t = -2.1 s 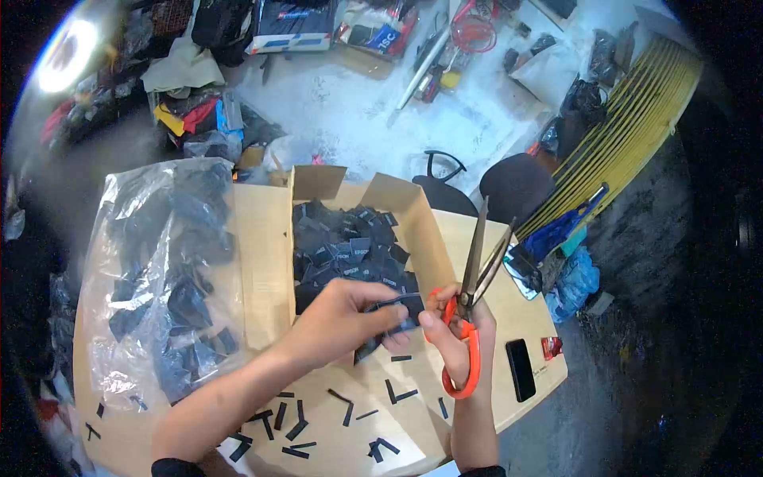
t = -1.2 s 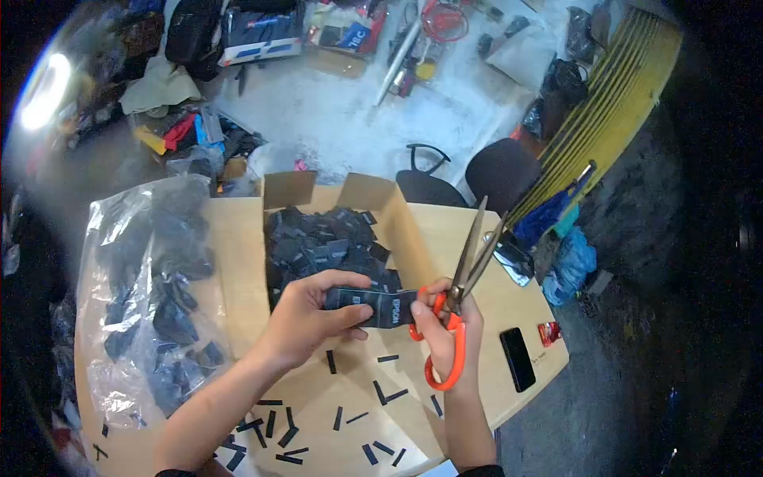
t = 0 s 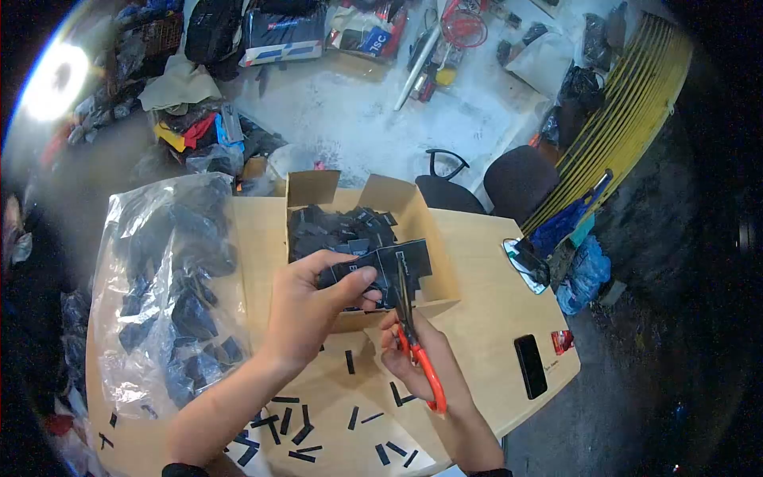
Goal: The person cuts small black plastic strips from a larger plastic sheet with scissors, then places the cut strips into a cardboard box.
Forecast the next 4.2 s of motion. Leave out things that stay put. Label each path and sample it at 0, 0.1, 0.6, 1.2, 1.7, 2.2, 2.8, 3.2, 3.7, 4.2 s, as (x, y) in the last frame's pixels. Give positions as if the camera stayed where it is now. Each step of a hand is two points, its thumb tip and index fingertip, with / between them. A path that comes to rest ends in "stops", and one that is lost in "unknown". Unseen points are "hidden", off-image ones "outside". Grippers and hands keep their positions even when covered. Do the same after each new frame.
short black EPSON label strip: (367, 267) (367, 270) (369, 276) (370, 277) (369, 278) (369, 278) (368, 278) (363, 277) (356, 276) (354, 275)
left hand: (368, 271)/(367, 266) (373, 275)/(370, 270) (376, 283)/(373, 275) stops
right hand: (374, 354)/(387, 326) (372, 356)/(384, 328) (374, 353)/(384, 331) (376, 354)/(385, 335) (375, 355)/(385, 335) (379, 351)/(386, 334) (378, 344)/(389, 338) (379, 341)/(390, 340) (374, 336)/(386, 338) (373, 335)/(383, 333)

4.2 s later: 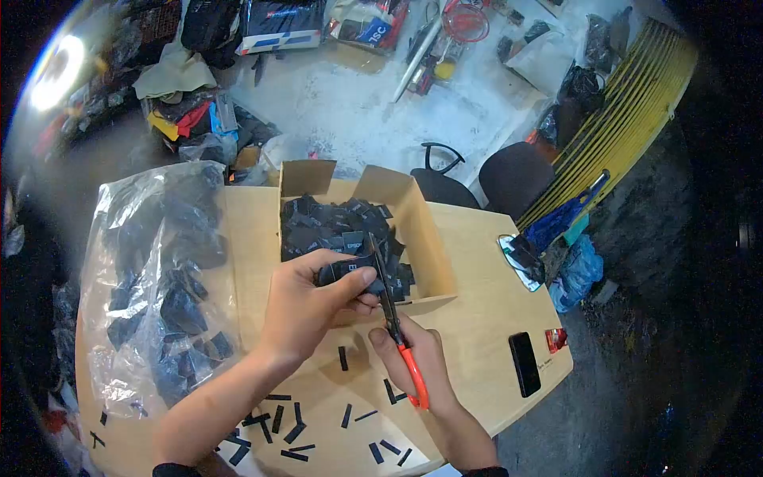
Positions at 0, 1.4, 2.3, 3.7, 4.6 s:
orange-handled scissors: (396, 330) (458, 316) (442, 335) (414, 351) (415, 351)
short black EPSON label strip: (351, 270) (399, 317) (381, 295) (381, 302) (382, 302)
left hand: (367, 272)/(367, 271) (383, 303)/(389, 295) (396, 301)/(395, 292) (408, 320)/(398, 321) (407, 320)/(399, 320)
right hand: (370, 333)/(379, 330) (411, 322)/(433, 299) (408, 342)/(418, 319) (372, 373)/(386, 345) (372, 380)/(387, 347)

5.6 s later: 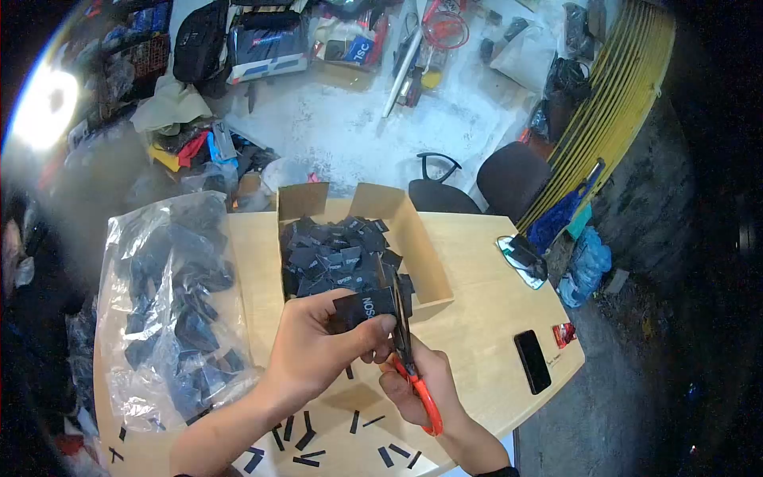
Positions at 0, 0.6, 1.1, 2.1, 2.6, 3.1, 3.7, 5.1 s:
orange-handled scissors: (404, 353) (404, 351) (404, 351) (412, 356) (434, 342) (432, 343) (436, 339) (443, 343)
short black EPSON label strip: (365, 308) (364, 308) (364, 309) (365, 311) (362, 291) hidden hidden hidden
left hand: (390, 322)/(385, 325) (389, 324)/(382, 325) (388, 325)/(381, 326) (390, 323)/(383, 328) (375, 305)/(375, 313) (343, 284)/(330, 254) (239, 251)/(246, 195) (186, 401)/(168, 367)
right hand: (368, 372)/(379, 351) (367, 368)/(385, 356) (370, 366)/(389, 362) (377, 360)/(392, 361) (402, 344)/(410, 344) (400, 346)/(407, 345) (405, 343)/(411, 340) (421, 341)/(418, 348)

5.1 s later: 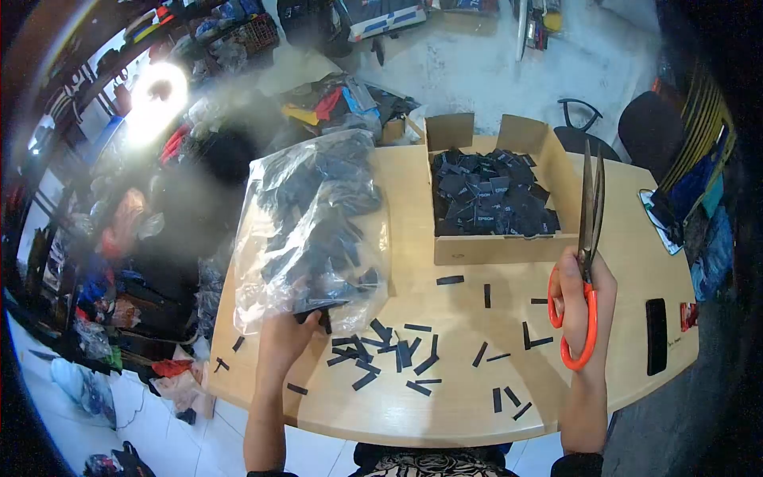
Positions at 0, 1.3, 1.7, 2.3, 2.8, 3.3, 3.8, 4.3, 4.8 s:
orange-handled scissors: (584, 265) (674, 289) (679, 259) (679, 238) (667, 262) (666, 265) (619, 346) (616, 343) (605, 341)
long black plastic strip: (310, 315) (527, 221) (596, 217) (613, 199) (598, 241) stops
crumpled black EPSON label strip: hidden (586, 272) (624, 279) (636, 257) (637, 296) (621, 298) stops
pile of thin black offcuts: (384, 352) (384, 352) (384, 352) (384, 352) (384, 352) (384, 352) (384, 352) (397, 358) (396, 362)
left hand: (314, 314)/(303, 280) (590, 254)/(582, 257) (639, 237)/(634, 238) (630, 203)/(629, 195) (628, 246)/(630, 223) (383, 300)/(386, 290) (332, 351)/(333, 346) (402, 399)/(396, 360) (353, 363)/(338, 333)
right hand: (563, 257)/(559, 269) (641, 282)/(655, 271) (656, 265)/(662, 250) (662, 247)/(666, 232) (655, 269)/(669, 268) (653, 261)/(665, 273) (604, 360)/(621, 352) (605, 355)/(613, 348) (597, 347)/(604, 342)

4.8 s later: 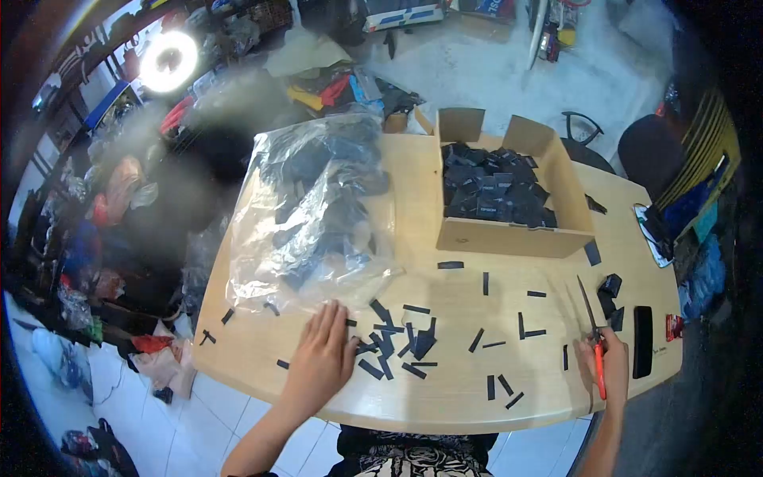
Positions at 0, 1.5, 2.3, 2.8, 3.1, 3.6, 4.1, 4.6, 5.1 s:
orange-handled scissors: (596, 337) (589, 325) (591, 327) (589, 324) (590, 323) (607, 327) (608, 340) (615, 354) (615, 364)
pile of thin black offcuts: (393, 342) (393, 342) (406, 338) (399, 342) (409, 344) (439, 359) stops
wide black offcut: (451, 265) (451, 265) (451, 265) (451, 265) (451, 265) (460, 263) (482, 285) (503, 307) hidden
left hand: (351, 340)/(338, 308) (292, 344)/(277, 318) (383, 337)/(376, 303) (343, 314)/(333, 281) (389, 310)/(388, 278) (452, 295)/(465, 269) (504, 314)/(524, 293) (522, 375)/(549, 358) (500, 332)/(525, 312)
right hand: (587, 343)/(594, 339) (581, 333)/(588, 326) (581, 338)/(589, 330) (580, 335)/(590, 327) (580, 334)/(589, 326) (591, 338)/(601, 329) (591, 351)/(604, 342) (600, 361)/(612, 352) (600, 372)/(610, 363)

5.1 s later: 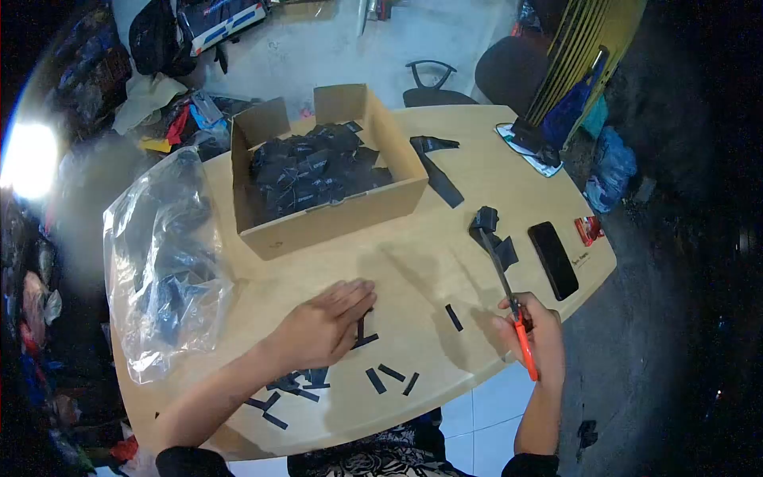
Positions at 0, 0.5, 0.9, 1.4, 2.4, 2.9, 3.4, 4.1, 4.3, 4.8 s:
orange-handled scissors: (515, 308) (523, 308) (487, 296) (455, 287) (449, 291) (428, 301) stops
pile of thin black offcuts: (298, 380) (298, 380) (313, 354) (306, 355) stops
left hand: (351, 326)/(370, 294) (461, 345)/(482, 317) (380, 401)/(403, 369) (446, 403)/(465, 376) (465, 370)/(472, 350) (482, 367)/(490, 345) (454, 385)/(467, 359) (454, 423)/(474, 409) (453, 427)/(468, 414) (280, 441)/(273, 414)
right hand: (499, 322)/(509, 308) (505, 322)/(516, 310) (476, 314)/(494, 292) (449, 297)/(474, 287) (457, 321)/(461, 288) (189, 363)/(185, 326) (196, 350)/(198, 344) (185, 387)/(157, 371) (173, 372)/(165, 365) (381, 345)/(376, 332)

